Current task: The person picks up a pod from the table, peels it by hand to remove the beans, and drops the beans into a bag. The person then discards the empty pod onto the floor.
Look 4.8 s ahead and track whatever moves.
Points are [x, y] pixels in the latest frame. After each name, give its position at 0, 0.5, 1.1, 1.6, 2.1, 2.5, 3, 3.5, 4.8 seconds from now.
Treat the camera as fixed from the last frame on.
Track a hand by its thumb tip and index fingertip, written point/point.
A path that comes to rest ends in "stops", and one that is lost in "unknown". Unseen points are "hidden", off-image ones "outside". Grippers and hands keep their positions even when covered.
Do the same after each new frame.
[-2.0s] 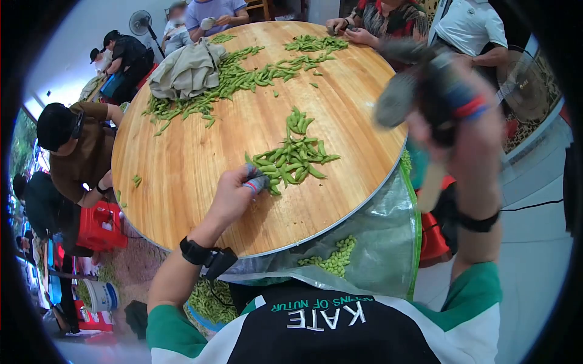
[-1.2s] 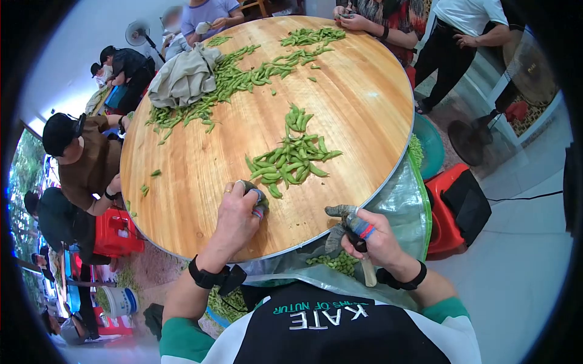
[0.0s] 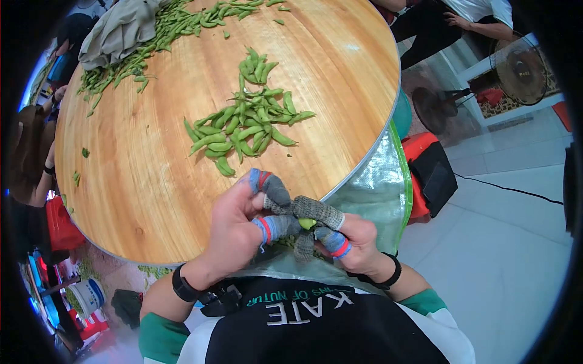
small knife with pale handle: hidden hidden [342, 268] [357, 279] [359, 284] [367, 288] [357, 285] hidden hidden
green bean pod: hidden hidden [207, 132] [324, 203] [329, 213] [339, 222] [329, 211] [334, 212] hidden
left hand: [286, 219]/[281, 193] [267, 243]/[282, 222] [198, 150]/[202, 135] [310, 218]/[320, 204] [309, 221]/[319, 208] [320, 224]/[331, 225] [320, 225]/[315, 219] [310, 236]/[325, 222] [171, 192]/[176, 175]
right hand: [317, 237]/[300, 209] [338, 238]/[333, 214] [331, 249]/[310, 225] [353, 226]/[324, 204] [356, 228]/[324, 214] [359, 230]/[328, 224] [346, 221]/[326, 214] [337, 227]/[334, 203] [331, 252]/[325, 237]

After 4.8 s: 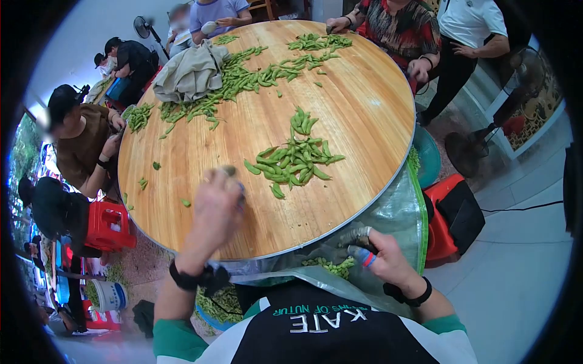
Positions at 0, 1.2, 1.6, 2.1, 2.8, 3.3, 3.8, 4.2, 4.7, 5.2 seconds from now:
small knife with pale handle: hidden [374, 276] [377, 277] [380, 274] [385, 271] hidden hidden hidden hidden [372, 268]
green bean pod: hidden [353, 219] [354, 224] [363, 228] [352, 220] [356, 226] [361, 232] [372, 233] hidden hidden
curved green bean pod: [228, 170] [178, 177] stops
left hand: [238, 198]/[244, 186] [343, 225]/[343, 206] [341, 227]/[341, 208] [354, 233]/[354, 217] [348, 230]/[355, 219] [349, 231]/[356, 224] [356, 231]/[360, 228] [349, 244]/[353, 235] [259, 153]/[263, 146] [319, 199]/[319, 188]
right hand: [351, 255]/[347, 244] [369, 234]/[352, 215] [365, 235]/[351, 216] [370, 236]/[364, 222] [378, 231]/[364, 209] [370, 238]/[356, 217] [371, 247]/[362, 228] [370, 246]/[368, 229] [369, 240]/[356, 220] [369, 223]/[351, 201]

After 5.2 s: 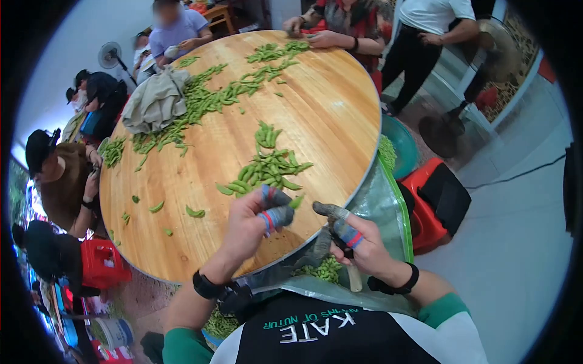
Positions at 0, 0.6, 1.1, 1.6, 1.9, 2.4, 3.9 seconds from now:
small knife with pale handle: [353, 271] [358, 273] [365, 278] [360, 282] [361, 277] hidden [442, 291]
green bean pod: [295, 202] [329, 219] [330, 228] [330, 226] [330, 231] [336, 228] hidden
left hand: [287, 212]/[286, 201] [322, 227]/[321, 216] [324, 236]/[322, 222] [321, 229]/[319, 224] [322, 221]/[327, 222] [321, 233]/[329, 223] [262, 192]/[263, 182]
right hand: [341, 228]/[320, 209] [342, 231]/[324, 216] [345, 229]/[331, 230] [342, 228]/[325, 228] [347, 230]/[328, 223] [355, 233]/[350, 222] [429, 231]/[407, 235]

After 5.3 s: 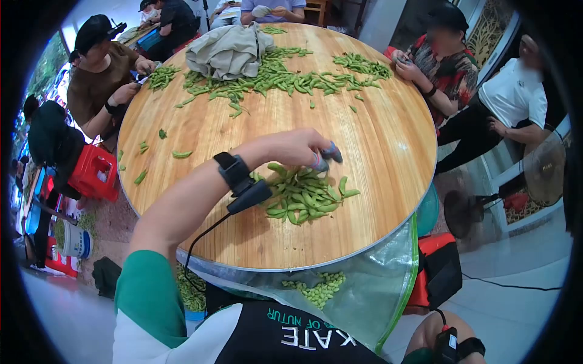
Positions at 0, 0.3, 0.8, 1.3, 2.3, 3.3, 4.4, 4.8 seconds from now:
small knife with pale handle: hidden hidden [361, 312] [357, 313] [351, 315] [359, 323] hidden hidden
green bean pod: hidden hidden hidden [344, 219] [353, 256] [351, 276] stops
left hand: [319, 169]/[332, 164] [325, 188]/[327, 185] [348, 191]/[352, 185] [341, 224]/[348, 214] [346, 258]/[345, 246] [340, 273]/[340, 259] [342, 271]/[343, 270] [334, 282]/[343, 271]
right hand: [442, 271]/[413, 267] [452, 289]/[421, 283] [368, 263]/[351, 251] [361, 266]/[347, 252] [361, 275]/[354, 248] [365, 281]/[344, 267] [360, 280]/[350, 269] [349, 282]/[359, 273]

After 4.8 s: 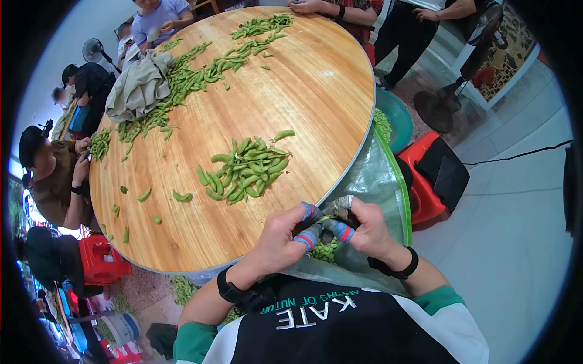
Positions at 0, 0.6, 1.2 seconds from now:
green bean pod: [326, 218] [331, 222] [288, 239]
left hand: [315, 233]/[317, 218] [316, 238]/[325, 222] [274, 235]/[283, 228]
right hand: [328, 226]/[335, 213] [339, 231]/[349, 219] [338, 222]/[330, 218]

